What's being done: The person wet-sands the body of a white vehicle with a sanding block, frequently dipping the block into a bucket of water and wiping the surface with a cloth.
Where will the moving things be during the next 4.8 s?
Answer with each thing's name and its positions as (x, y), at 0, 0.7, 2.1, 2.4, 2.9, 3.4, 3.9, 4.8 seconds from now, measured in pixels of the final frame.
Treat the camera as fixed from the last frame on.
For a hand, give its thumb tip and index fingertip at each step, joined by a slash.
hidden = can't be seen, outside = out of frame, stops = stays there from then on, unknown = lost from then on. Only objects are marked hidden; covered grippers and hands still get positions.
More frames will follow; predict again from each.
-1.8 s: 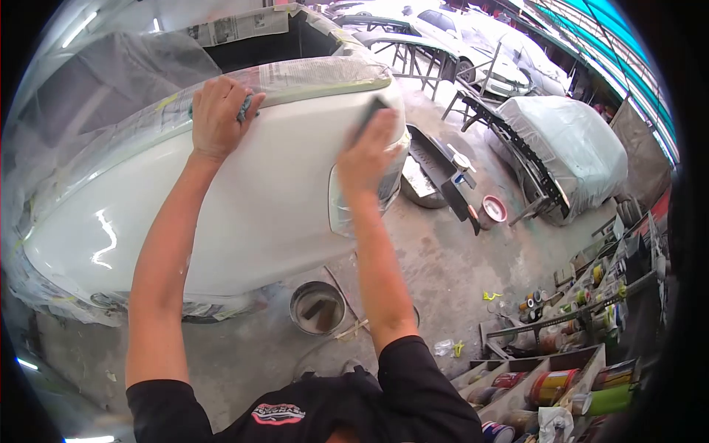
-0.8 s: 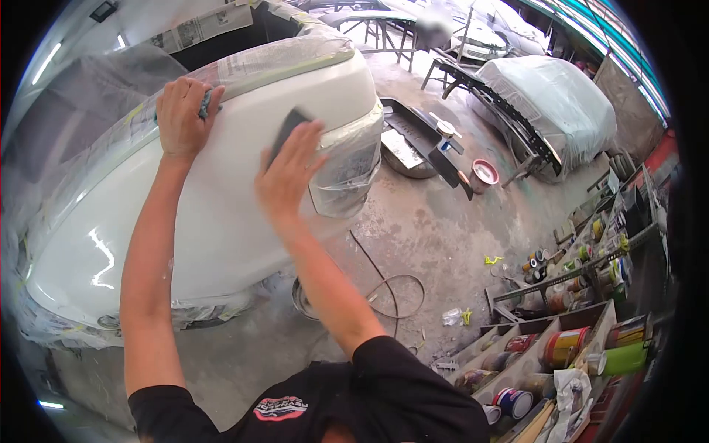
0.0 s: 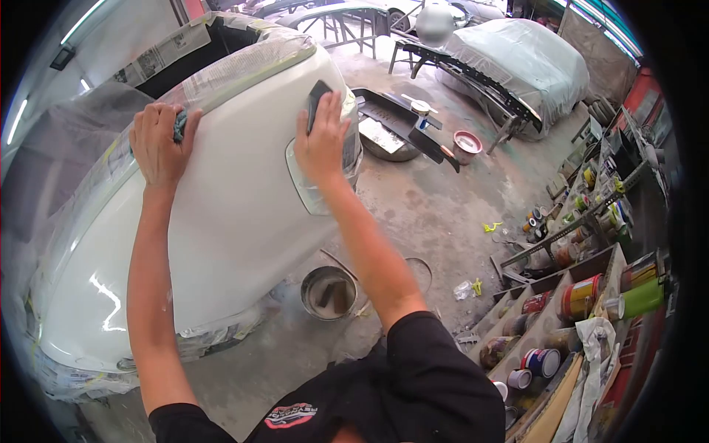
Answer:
dark grey sanding block: (317, 105) (340, 81) (338, 65) (367, 85) (350, 74) (350, 74) (363, 66) (358, 143)
small blue cloth: (179, 125) (209, 103) (275, 53) (255, 48) (256, 48) (254, 49) (251, 51) (262, 47)
left hand: (194, 111)/(179, 109) (225, 85)/(212, 89) (286, 36)/(270, 44) (265, 29)/(248, 44) (262, 28)/(246, 46) (257, 29)/(244, 47) (256, 31)/(241, 50) (271, 28)/(252, 44)
right hand: (300, 111)/(331, 90) (332, 93)/(338, 65) (338, 71)/(332, 54) (366, 93)/(356, 74) (352, 83)/(344, 62) (348, 84)/(345, 62) (373, 65)/(357, 62) (363, 144)/(354, 141)

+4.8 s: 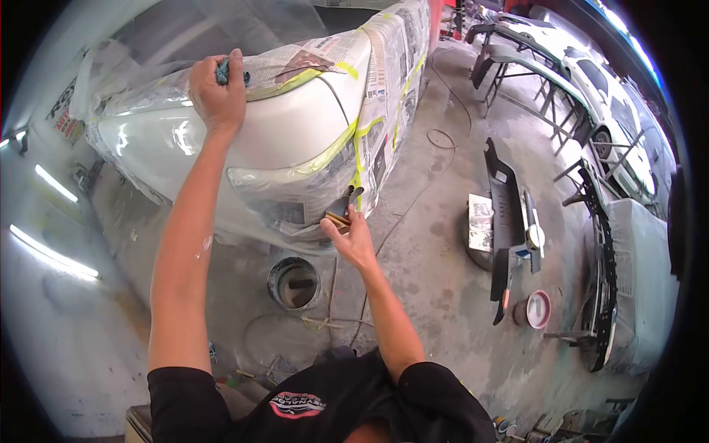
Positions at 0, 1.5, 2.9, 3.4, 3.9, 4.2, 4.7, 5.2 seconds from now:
dark grey sanding block: (339, 213) (322, 131) (327, 138) (330, 138) (322, 115) (372, 145) (333, 160) (336, 148)
right hand: (327, 219)/(352, 207) (319, 162)/(328, 116) (320, 159)/(322, 115) (327, 161)/(331, 115) (322, 141)/(324, 100) (372, 165)/(361, 131) (324, 174)/(339, 129) (320, 173)/(341, 127)

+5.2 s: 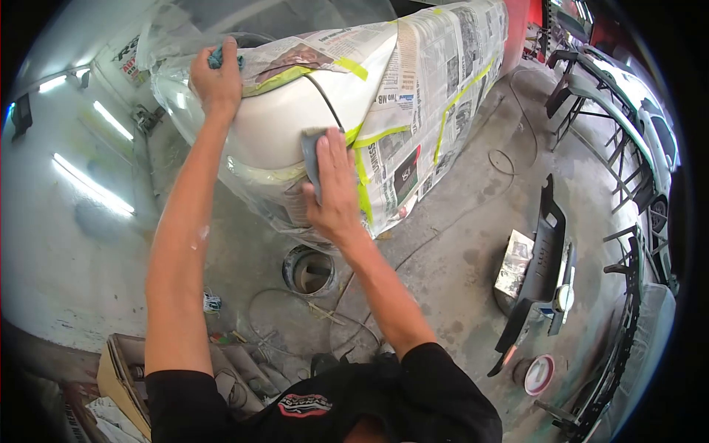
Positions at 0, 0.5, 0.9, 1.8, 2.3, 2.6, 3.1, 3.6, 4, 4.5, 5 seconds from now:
dark grey sanding block: (316, 158) (304, 151) (252, 143) (309, 158) (306, 148) (320, 158) (382, 167) (425, 176) (449, 182) (303, 121) (285, 128)
small blue cloth: (218, 59) (221, 58) (221, 59) (225, 56) (224, 56) (220, 59) (208, 98) (276, 137) (312, 156) hidden hidden
left hand: (233, 38)/(225, 54) (234, 39)/(224, 53) (232, 42)/(224, 53) (233, 42)/(221, 54) (230, 42)/(221, 51) (229, 42)/(219, 55) (214, 82)/(207, 87) (279, 120)/(271, 106) (374, 153)/(378, 141) (361, 379)/(353, 381) (358, 384)/(354, 388)
right hand: (296, 182)/(324, 136) (299, 182)/(305, 127) (267, 157)/(255, 114) (314, 180)/(282, 142) (313, 169)/(289, 123) (324, 176)/(304, 133) (441, 296)/(442, 289) (459, 348)/(462, 346) (460, 174)/(444, 173) (330, 123)/(310, 111) (315, 123)/(317, 114)

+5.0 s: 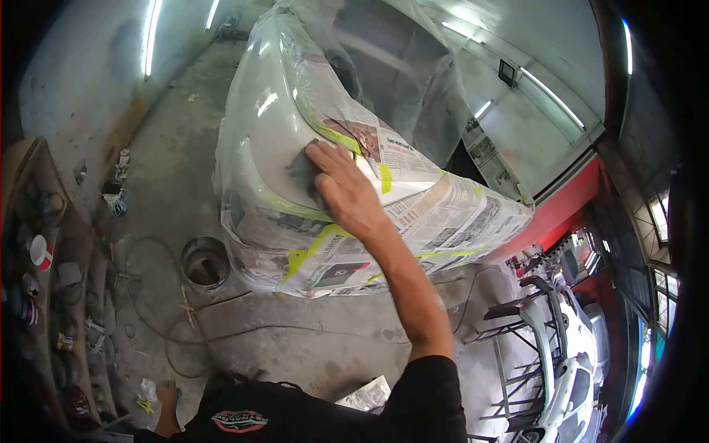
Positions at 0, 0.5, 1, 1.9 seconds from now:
dark grey sanding block: (309, 173) (343, 183) (318, 175) (300, 167)
small blue cloth: hidden hidden (176, 398) (179, 321)
left hand: (171, 382)/(165, 382) (170, 367)/(164, 367) (172, 381)/(167, 383) (182, 308)/(182, 308)
right hand: (329, 191)/(337, 188) (342, 192)/(350, 187) (328, 190)/(334, 186) (313, 185)/(321, 182)

